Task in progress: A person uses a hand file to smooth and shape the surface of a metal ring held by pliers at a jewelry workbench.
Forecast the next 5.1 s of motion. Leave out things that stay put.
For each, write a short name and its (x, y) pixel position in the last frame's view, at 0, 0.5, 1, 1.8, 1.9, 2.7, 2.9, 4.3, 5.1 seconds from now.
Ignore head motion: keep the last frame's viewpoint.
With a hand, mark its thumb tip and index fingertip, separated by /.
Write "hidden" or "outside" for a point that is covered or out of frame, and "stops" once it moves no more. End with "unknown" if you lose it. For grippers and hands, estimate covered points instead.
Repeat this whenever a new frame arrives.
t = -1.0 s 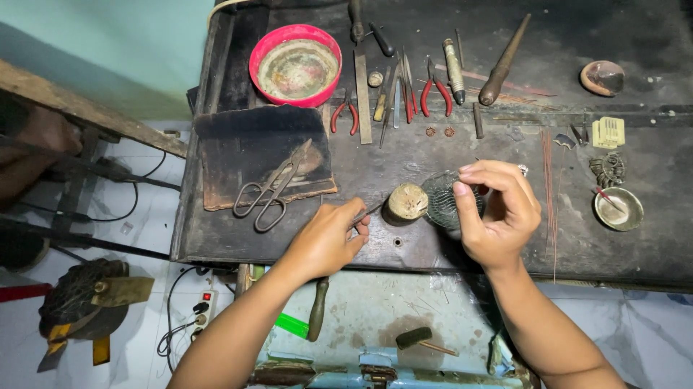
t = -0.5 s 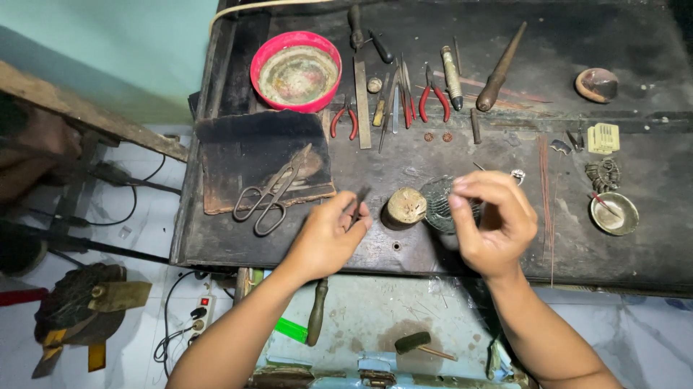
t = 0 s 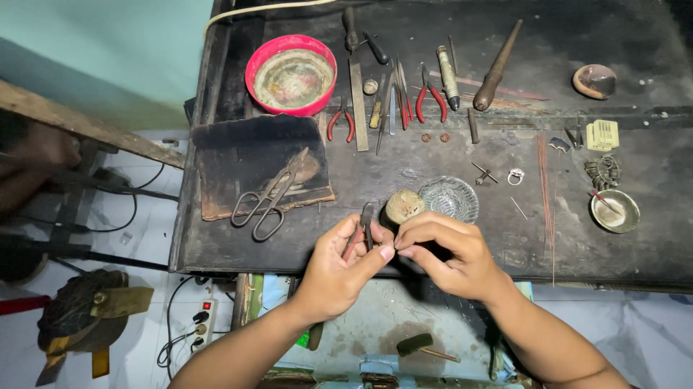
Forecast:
small dark pliers: (364, 226) (365, 227) (394, 251) (399, 257) (400, 257) (402, 258) (403, 259) (398, 258) (357, 221)
tiny metal ring: (395, 250) (398, 250) (419, 233) (415, 243) (415, 243) (416, 245) (415, 245) (406, 245) hidden
left hand: (388, 249)/(373, 245) (393, 252)/(381, 247) (401, 262)/(406, 262) (404, 266)/(412, 270) (405, 267)/(416, 269) (406, 269)/(414, 275) (406, 270)/(408, 279) (402, 270)/(399, 288) (352, 251)/(355, 232)
right hand: (405, 246)/(401, 245) (405, 245)/(402, 248) (427, 226)/(425, 234) (424, 232)/(419, 241) (423, 233)/(420, 241) (423, 235)/(420, 243) (423, 236)/(420, 246) (413, 241)/(408, 245) (458, 203)/(459, 202)

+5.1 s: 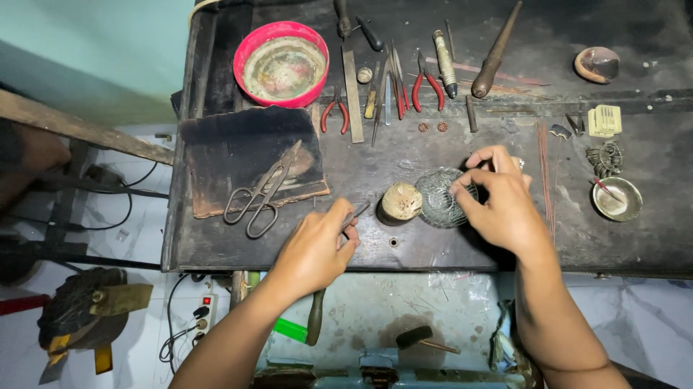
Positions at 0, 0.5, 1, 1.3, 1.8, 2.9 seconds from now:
small dark pliers: (353, 216) (366, 221) (358, 210) (366, 220) (363, 223) (397, 253)
tiny metal ring: hidden hidden hidden (388, 244) (392, 244) (413, 239)
left hand: (349, 246)/(352, 227) (357, 249)/(360, 231) (371, 234)/(368, 222) (384, 245)/(380, 231) (384, 245)/(376, 233) (398, 263)/(408, 268)
right hand: (457, 195)/(458, 194) (453, 185)/(459, 171) (438, 201)/(440, 201) (396, 242)/(391, 242) (397, 239)/(395, 241) (422, 232)/(419, 237)

